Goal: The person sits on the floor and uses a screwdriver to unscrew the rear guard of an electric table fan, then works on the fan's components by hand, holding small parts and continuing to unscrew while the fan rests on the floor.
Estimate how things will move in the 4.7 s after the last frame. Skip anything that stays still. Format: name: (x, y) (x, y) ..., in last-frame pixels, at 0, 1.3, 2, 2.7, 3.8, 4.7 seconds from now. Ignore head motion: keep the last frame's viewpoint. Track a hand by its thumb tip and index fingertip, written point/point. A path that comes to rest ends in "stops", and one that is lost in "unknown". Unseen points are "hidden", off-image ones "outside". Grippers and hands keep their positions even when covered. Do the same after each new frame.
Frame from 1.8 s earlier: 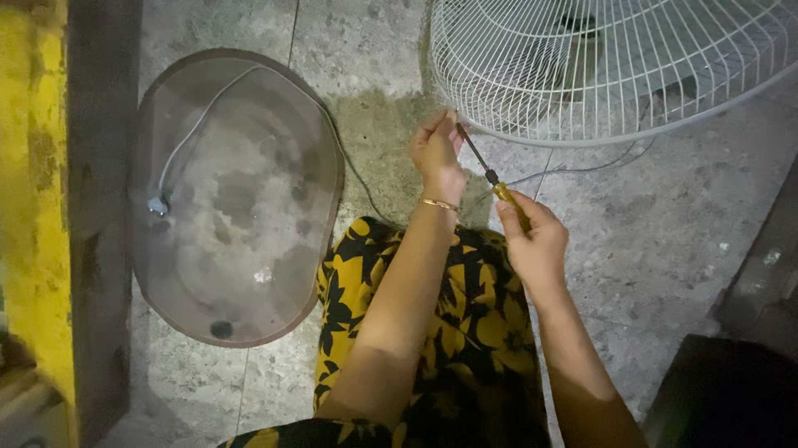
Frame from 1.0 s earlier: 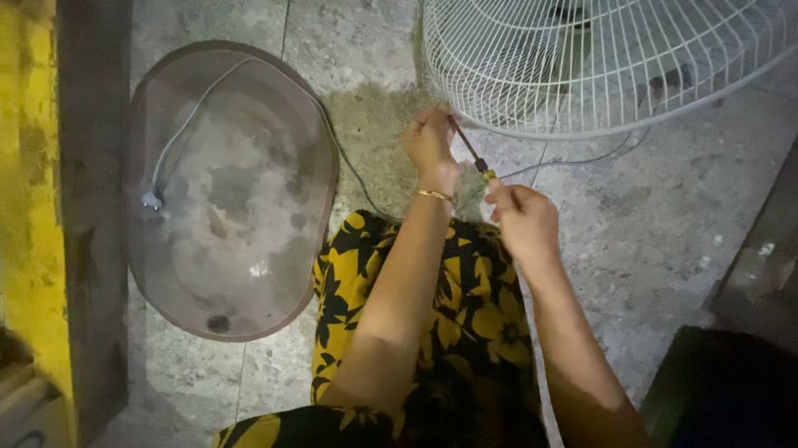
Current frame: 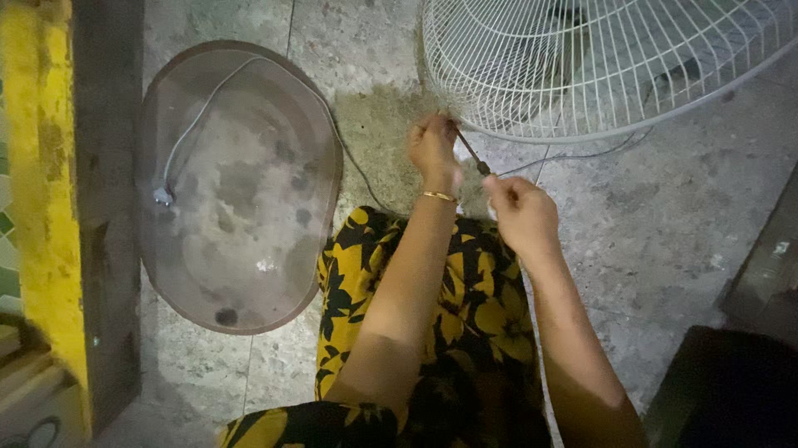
yellow-handled screwdriver: (486, 172) (501, 148) (491, 157) (475, 179) (449, 149) (445, 151)
white electric table fan: (598, 57) (604, 44) (611, 43) (624, 32) (608, 52) (608, 51)
white plastic fan guard rim ring: (571, 139) (579, 119) (583, 120) (599, 159) (586, 163) (583, 162)
left hand: (440, 109)/(438, 108) (460, 98)/(453, 86) (463, 91)/(456, 80) (444, 106)/(446, 106) (424, 75)/(431, 85) (423, 68)/(433, 75)
right hand: (489, 184)/(498, 193) (507, 167)/(519, 167) (496, 167)/(494, 183) (477, 197)/(483, 200) (454, 158)/(441, 169) (445, 153)/(439, 172)

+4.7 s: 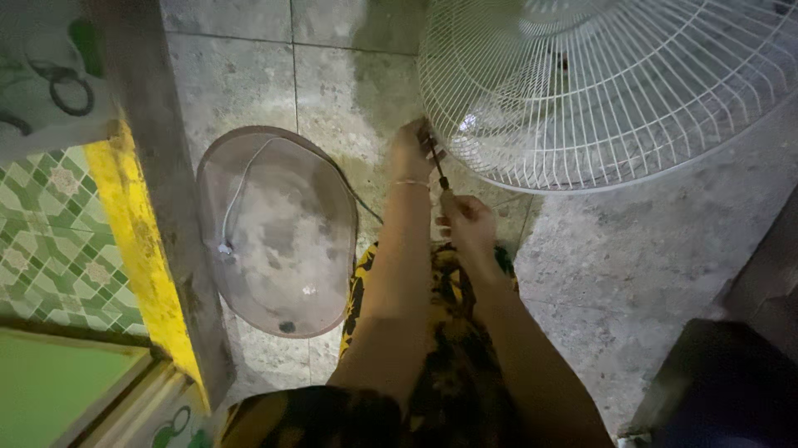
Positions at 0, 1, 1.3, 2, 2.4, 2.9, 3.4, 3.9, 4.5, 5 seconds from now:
yellow-handled screwdriver: (445, 187) (452, 183) (453, 185) (450, 191) (458, 194) (452, 188) (449, 189) (454, 189) (462, 192) (453, 192)
right hand: (445, 192)/(442, 203) (448, 191)/(454, 197) (455, 190)/(452, 199) (453, 201)/(450, 203) (458, 209)/(463, 205) (461, 194)/(451, 202) (457, 194)/(449, 210) (457, 201)/(456, 205) (467, 187)/(458, 202) (452, 196)/(451, 202)

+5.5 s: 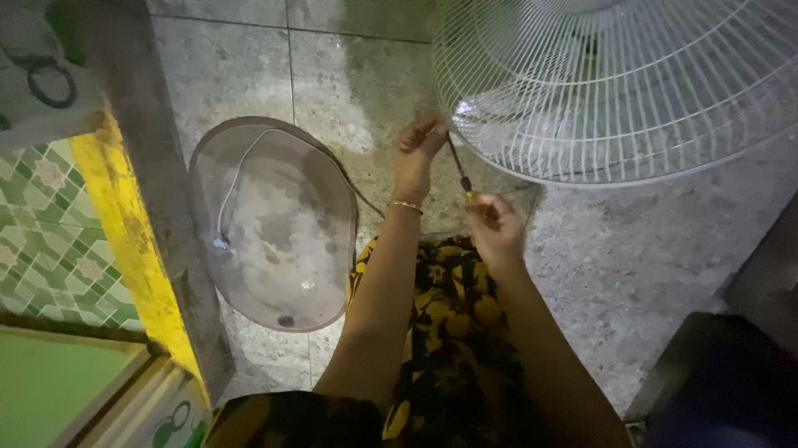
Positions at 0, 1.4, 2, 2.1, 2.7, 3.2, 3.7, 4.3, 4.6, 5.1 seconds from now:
yellow-handled screwdriver: (468, 188) (471, 172) (476, 176) (479, 174) (487, 202) (441, 166) (455, 190) (452, 202) (479, 221) (651, 147)
white electric table fan: (611, 77) (625, 63) (625, 62) (621, 63) (612, 85) (634, 132) (538, 95) (540, 80) (538, 73) (529, 99)
white plastic fan guard rim ring: (591, 185) (606, 172) (606, 161) (602, 164) (588, 176) (569, 163) (548, 147) (540, 137) (532, 134) (519, 155)
left hand: (443, 122)/(441, 109) (449, 106)/(447, 98) (451, 98)/(455, 94) (458, 116)/(459, 103) (438, 138)/(447, 137) (393, 152)/(390, 140) (403, 135)/(401, 125) (399, 129)/(396, 121) (389, 132)/(385, 121) (385, 138)/(377, 126)
right hand: (470, 203)/(469, 199) (477, 179)/(474, 185) (480, 180)/(470, 182) (478, 183)/(477, 181) (488, 215)/(498, 210) (461, 184)/(467, 166) (458, 200)/(476, 189) (450, 204)/(446, 217) (475, 228)/(473, 220) (639, 119)/(640, 108)

